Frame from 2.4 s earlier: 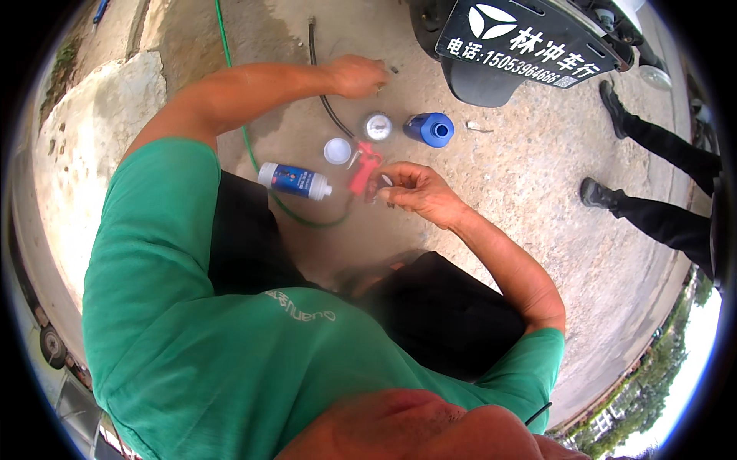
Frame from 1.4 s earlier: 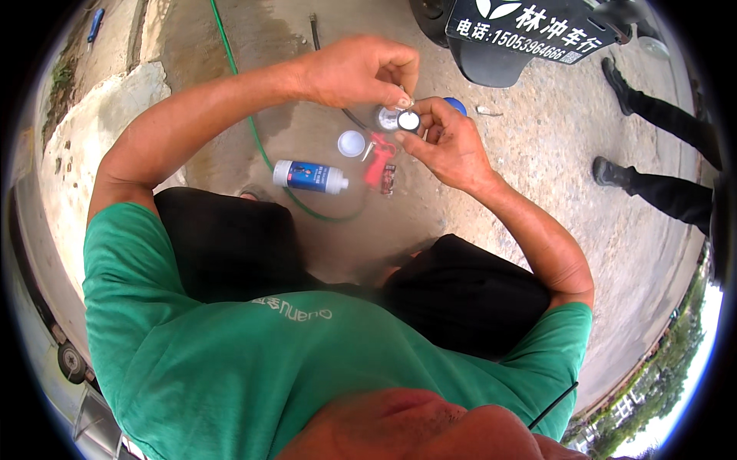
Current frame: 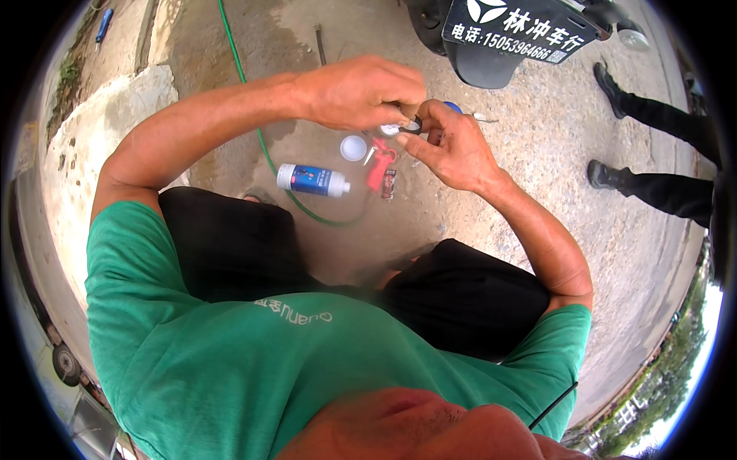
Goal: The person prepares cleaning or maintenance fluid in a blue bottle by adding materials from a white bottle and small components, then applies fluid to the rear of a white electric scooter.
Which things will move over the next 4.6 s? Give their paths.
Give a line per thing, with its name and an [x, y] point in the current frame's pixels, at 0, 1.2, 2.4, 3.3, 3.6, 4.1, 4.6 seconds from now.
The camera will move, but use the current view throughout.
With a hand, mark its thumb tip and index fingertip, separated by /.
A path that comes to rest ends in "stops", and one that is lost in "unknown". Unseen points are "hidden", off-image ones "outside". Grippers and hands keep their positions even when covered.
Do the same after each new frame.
black flip-top bottle cap: [411, 125] [417, 114] [399, 134] [399, 116] [402, 113] [403, 100] [416, 108]
small white seal disc: [411, 124] [386, 110] hidden [382, 115] [384, 107] [385, 92] hidden
short clear tube: hidden [438, 116] hidden [425, 154] [424, 158] [420, 145] [427, 147]
small metal tool: hidden [380, 89] hidden [366, 93] hidden hidden hidden
left hand: [399, 121]/[397, 113] [383, 89]/[373, 86] [365, 98]/[379, 105] [366, 91]/[373, 97] [364, 96]/[364, 98] [383, 107]/[390, 90] [387, 106]/[415, 83]
right hand: [401, 142]/[417, 125] [408, 130]/[406, 115] [392, 143]/[391, 141] [397, 121]/[389, 116] [403, 113]/[393, 110] [407, 101]/[393, 100] [424, 103]/[402, 113]

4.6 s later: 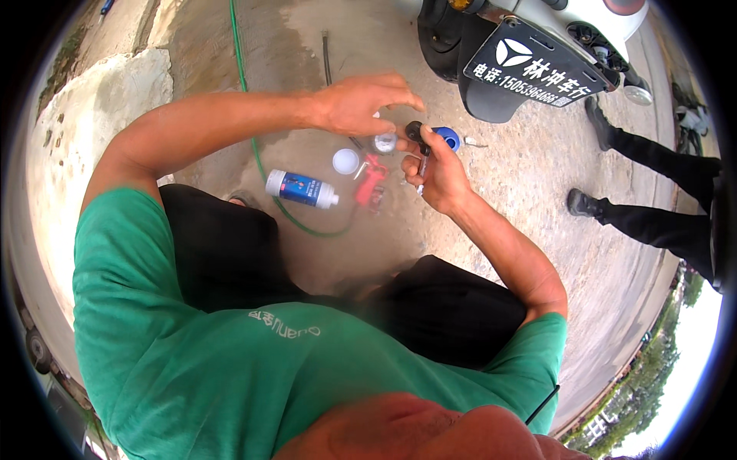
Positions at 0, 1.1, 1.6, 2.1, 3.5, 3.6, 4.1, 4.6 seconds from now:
black flip-top bottle cap: [416, 131] [447, 140] [438, 138] [433, 128] [425, 128] [424, 128] [428, 131] [433, 135]
left hand: [389, 126]/[420, 107] [438, 147]/[448, 134] [428, 144]/[452, 134] [416, 122]/[441, 118] [419, 139]/[437, 127] [425, 135]/[437, 121] [416, 139]/[434, 126] [420, 143]/[444, 121]
right hand: [425, 127]/[401, 134] [428, 158]/[447, 127] [421, 157]/[439, 126] [416, 151]/[435, 119] [410, 149]/[427, 116] stops

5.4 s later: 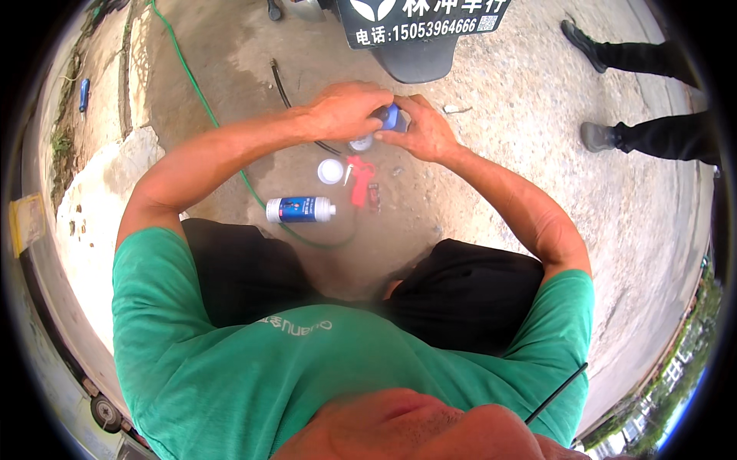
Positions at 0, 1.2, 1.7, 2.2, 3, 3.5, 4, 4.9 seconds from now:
blue plastic bottle: [393, 118] [395, 122] [395, 123] [396, 125] [361, 120] [181, 64] [224, 89] [245, 123]
black flip-top bottle cap: [381, 113] [393, 121] [397, 121] [396, 118] [362, 110] [118, 72] hidden hidden
left hand: [373, 123]/[382, 108] [382, 128]/[388, 112] [388, 136]/[403, 106] [388, 141]/[406, 110] [354, 128]/[357, 106] [124, 73]/[144, 56] [173, 93]/[191, 85] [195, 102]/[220, 97]
right hand: [381, 138]/[388, 100] [381, 140]/[388, 105] [399, 141]/[396, 106] [405, 137]/[404, 109] [361, 103]/[377, 114] [393, 104]/[392, 111] [382, 117]/[382, 122] [377, 114]/[377, 118]

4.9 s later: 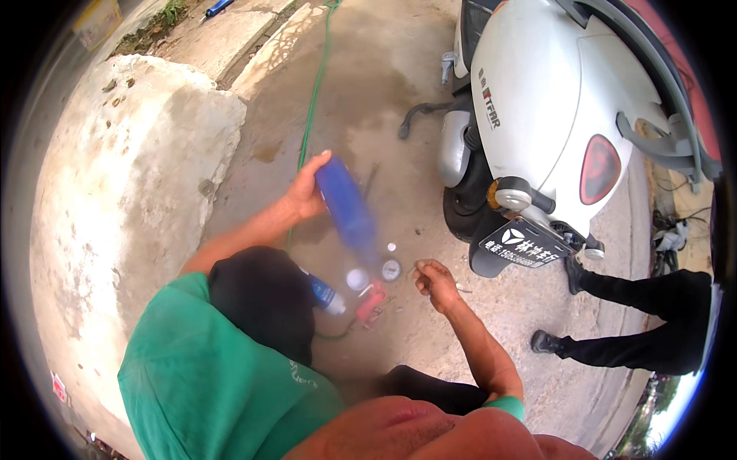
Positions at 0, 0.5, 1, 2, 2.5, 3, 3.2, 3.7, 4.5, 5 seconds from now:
blue plastic bottle: [344, 204] [333, 173] [337, 169] [355, 248] [361, 269] [361, 276] [358, 263] [377, 286] [393, 231] [387, 222]
black flip-top bottle cap: hidden hidden hidden [350, 191] [361, 216] [360, 224] [361, 210] [385, 263] [405, 220] hidden
left hand: [326, 151]/[343, 166] [310, 141]/[325, 152] [312, 136]/[330, 148] [354, 205]/[362, 208] [362, 219]/[362, 209] [362, 233]/[358, 217] [367, 235]/[364, 214] [383, 275]/[390, 256] [400, 221]/[404, 214] [388, 218]/[393, 213]
right hand: [421, 266]/[417, 267] [422, 266]/[417, 269] [421, 271]/[415, 274] [413, 274]/[410, 278] [412, 274]/[408, 277] [409, 272]/[404, 275] [406, 273]/[400, 274] [369, 302]/[371, 282] [389, 240]/[399, 220] [378, 226]/[393, 207]

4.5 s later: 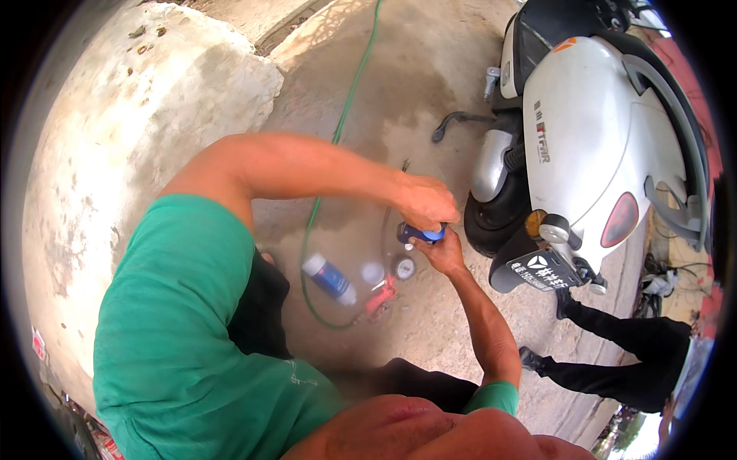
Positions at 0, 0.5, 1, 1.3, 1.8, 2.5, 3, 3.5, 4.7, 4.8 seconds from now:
blue plastic bottle: [421, 233] [415, 223] [408, 222] [407, 220] [413, 223] [414, 223] [412, 220] [413, 213] [411, 208] [409, 209]
black flip-top bottle cap: [439, 227] hidden hidden hidden [435, 216] [435, 217] [433, 212] [433, 201] [430, 190] [428, 188]
left hand: [434, 227]/[438, 220] [419, 220]/[424, 216] [423, 220]/[424, 209] [433, 222]/[429, 208] [423, 218]/[428, 212] [423, 217]/[427, 211] [421, 213]/[427, 207] [422, 203]/[428, 195] [422, 192]/[421, 187] [420, 190]/[419, 185]
right hand: [413, 241]/[426, 224] [404, 226]/[421, 209] [403, 224]/[412, 209] [396, 228]/[404, 210] [406, 225]/[414, 209] [406, 225]/[414, 211] [404, 220]/[414, 206] [404, 211]/[415, 197] [401, 211]/[416, 196] [397, 219]/[414, 199]

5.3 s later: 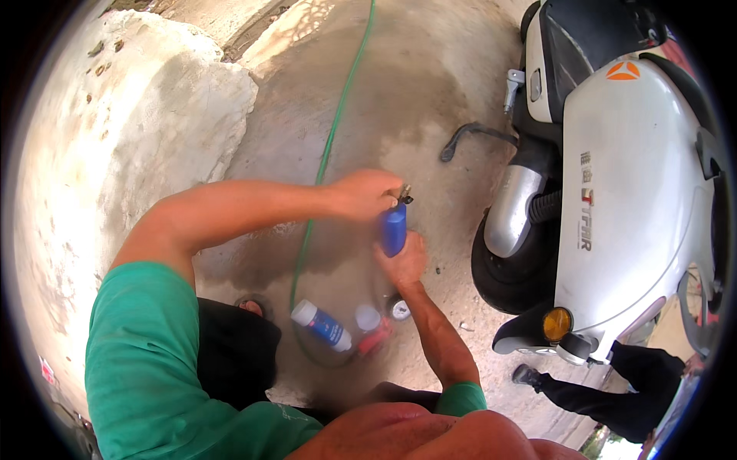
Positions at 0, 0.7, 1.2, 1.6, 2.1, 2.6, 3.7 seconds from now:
blue plastic bottle: [394, 229] [390, 228] [395, 234] [393, 234] [419, 264] [424, 292] [427, 243]
black flip-top bottle cap: [403, 200] [400, 200] [409, 206] [404, 206] [430, 249] [425, 291] [437, 234]
left hand: [393, 204]/[394, 196] [397, 204]/[389, 195] [409, 211]/[400, 202] [398, 211]/[399, 204] [417, 270]/[436, 249] [404, 311]/[449, 297] [421, 259]/[437, 228]
right hand: [377, 246]/[401, 235] [373, 245]/[395, 230] [374, 247]/[399, 233] [375, 248]/[399, 235] [387, 263]/[416, 249] [399, 276]/[430, 261] [445, 270]/[445, 256]

